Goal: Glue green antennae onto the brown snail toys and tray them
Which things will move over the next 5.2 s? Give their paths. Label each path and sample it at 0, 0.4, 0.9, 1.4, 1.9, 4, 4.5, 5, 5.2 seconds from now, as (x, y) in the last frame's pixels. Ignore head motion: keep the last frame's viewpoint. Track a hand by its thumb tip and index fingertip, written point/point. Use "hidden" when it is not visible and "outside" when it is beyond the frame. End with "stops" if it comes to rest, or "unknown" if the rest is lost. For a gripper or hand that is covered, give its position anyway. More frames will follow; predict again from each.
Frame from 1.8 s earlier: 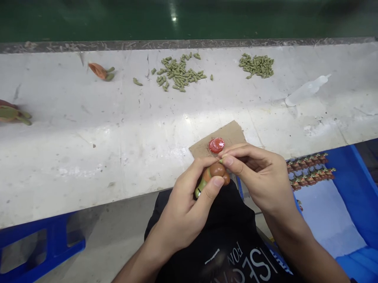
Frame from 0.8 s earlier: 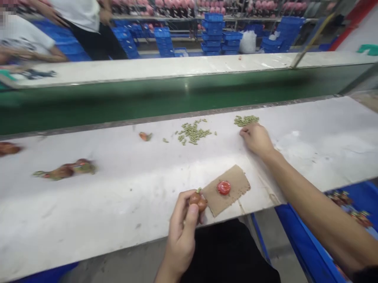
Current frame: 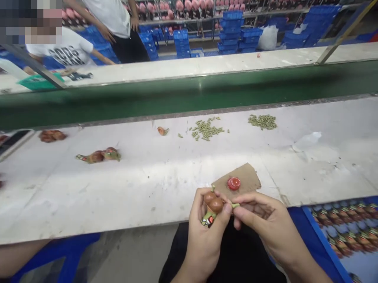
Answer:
brown snail toy: (212, 208) (220, 206) (220, 207) (223, 202) (226, 206) hidden hidden hidden hidden
brown snail toy: (110, 154) (110, 154) (110, 154) (110, 154) (110, 154) (110, 154) (110, 154) (126, 160) (158, 175)
green antenna piece: (213, 188) (215, 192) (217, 192) (221, 188) (225, 193) hidden hidden hidden hidden
green antenna piece: (235, 206) (243, 185) (237, 181) (240, 192) (237, 195) hidden hidden hidden hidden
left hand: (230, 200)/(223, 205) (228, 206)/(227, 207) (225, 204)/(227, 210) (233, 201)/(232, 198) (236, 205)/(235, 200) (262, 237)/(257, 221) (157, 188)/(163, 185) (132, 161)/(128, 163) (158, 177)/(156, 179)
right hand: (230, 213)/(230, 206) (244, 185)/(240, 188) (244, 181)/(236, 185) (238, 189)/(236, 191) (237, 192)/(234, 192) unknown

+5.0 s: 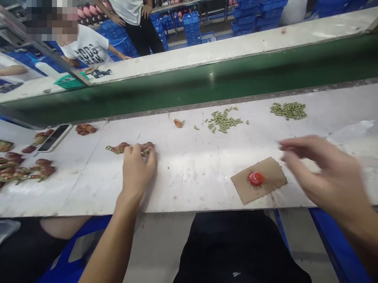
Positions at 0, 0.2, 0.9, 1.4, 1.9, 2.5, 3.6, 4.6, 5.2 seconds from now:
brown snail toy: (146, 149) (175, 165) (215, 184) (245, 197) (250, 196) (250, 194) (259, 195) (245, 185) (242, 183)
green antenna piece: hidden hidden (238, 148) (264, 189) (266, 173) (265, 174) (264, 187) (240, 174) (236, 172)
left hand: (153, 150)/(150, 152) (178, 165)/(176, 168) (225, 184)/(222, 173) (261, 190)/(268, 200) (253, 192)/(255, 194) (256, 193)/(256, 189) (266, 198)/(268, 189) (239, 179)/(240, 182) (248, 185)/(239, 178)
right hand: (270, 151)/(262, 145) (233, 138)/(227, 135) (237, 148)/(239, 152) (261, 191)/(262, 186) (270, 173)/(266, 178) (268, 174)/(265, 178) (265, 185)/(263, 187) (283, 122)/(277, 121) (269, 171)/(264, 173)

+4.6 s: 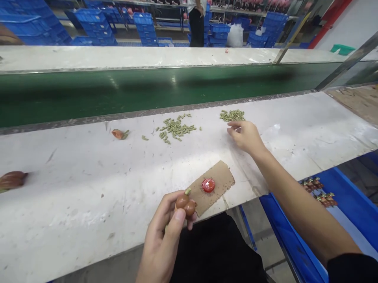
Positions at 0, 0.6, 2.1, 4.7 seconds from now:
brown snail toy: (185, 207) (185, 204) (202, 211) hidden
green antenna piece: (188, 191) (183, 189) (203, 198) hidden
green antenna piece: hidden (214, 182) (210, 200) hidden
left hand: (183, 199)/(189, 200) (193, 203)/(188, 196) (213, 213)/(211, 206) (149, 186)/(144, 177)
right hand: (229, 130)/(225, 128) (216, 181)/(212, 184) (211, 198)/(208, 199) (257, 161)/(252, 154)

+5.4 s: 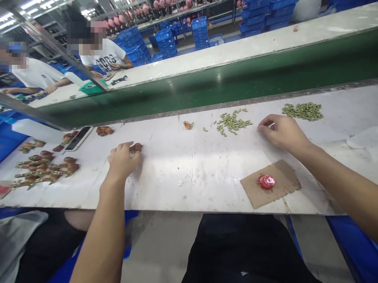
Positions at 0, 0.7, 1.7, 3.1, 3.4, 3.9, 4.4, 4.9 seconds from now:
brown snail toy: (188, 160) (243, 187) (263, 193) (285, 189) (274, 190) (259, 187) (256, 182) (257, 187)
green antenna piece: hidden (278, 176) (279, 187) (260, 185) (256, 187) (248, 179) (249, 173) (249, 177)
green antenna piece: hidden hidden hidden hidden (301, 115) (301, 133) (274, 192) (276, 189)
right hand: (261, 128)/(258, 130) (276, 176)/(274, 179) (277, 184)/(278, 186) (310, 116)/(300, 110) (305, 120)/(297, 118) (301, 129)/(299, 128) (269, 195)/(271, 188) (274, 189)/(275, 186)

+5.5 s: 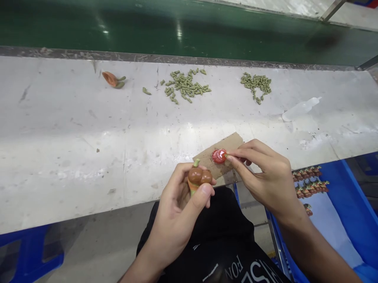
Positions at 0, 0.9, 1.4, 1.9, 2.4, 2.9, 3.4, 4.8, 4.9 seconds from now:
brown snail toy: (199, 178) (209, 183) (214, 192) (241, 210) (334, 203) (318, 202) (320, 202) (261, 206) (261, 206)
green antenna piece: (197, 163) (211, 168) (219, 179) hidden hidden hidden hidden (269, 204) (269, 204)
green antenna piece: (226, 156) (226, 172) (226, 182) hidden hidden hidden hidden hidden hidden
left hand: (209, 179)/(208, 176) (223, 185)/(222, 178) (224, 195)/(226, 185) (246, 214)/(249, 210) (247, 206)/(241, 200) (244, 206)/(240, 200) (250, 201)/(240, 199) (268, 201)/(261, 204) (268, 201)/(261, 204)
right hand: (231, 155)/(221, 159) (225, 171)/(224, 171) (226, 181)/(223, 184) (253, 219)/(235, 209) (319, 195)/(319, 196) (316, 195)/(322, 196) (315, 192)/(318, 193) (311, 199)/(314, 203) (311, 200)/(313, 204)

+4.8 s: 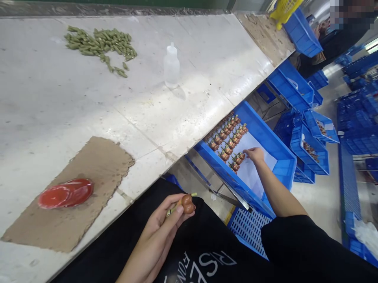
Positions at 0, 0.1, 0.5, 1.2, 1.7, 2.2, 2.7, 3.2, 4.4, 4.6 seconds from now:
brown snail toy: (185, 205) (185, 205) (180, 202) (158, 218) (114, 276) outside outside outside outside outside
green antenna piece: (194, 195) (194, 195) (187, 190) (164, 199) (128, 246) outside outside outside outside outside
green antenna piece: hidden hidden hidden (181, 208) (142, 241) outside (66, 241) (20, 237) outside outside
left hand: (186, 199)/(190, 198) (186, 199)/(190, 198) (179, 196)/(185, 199) (154, 219)/(169, 205) outside/(130, 255) outside outside outside outside outside
right hand: (242, 147)/(245, 148) (242, 147)/(245, 148) (245, 145)/(248, 146) (184, 207)/(183, 209) (142, 244)/(148, 237) outside (74, 239)/(59, 251) (23, 235)/(50, 251) outside outside

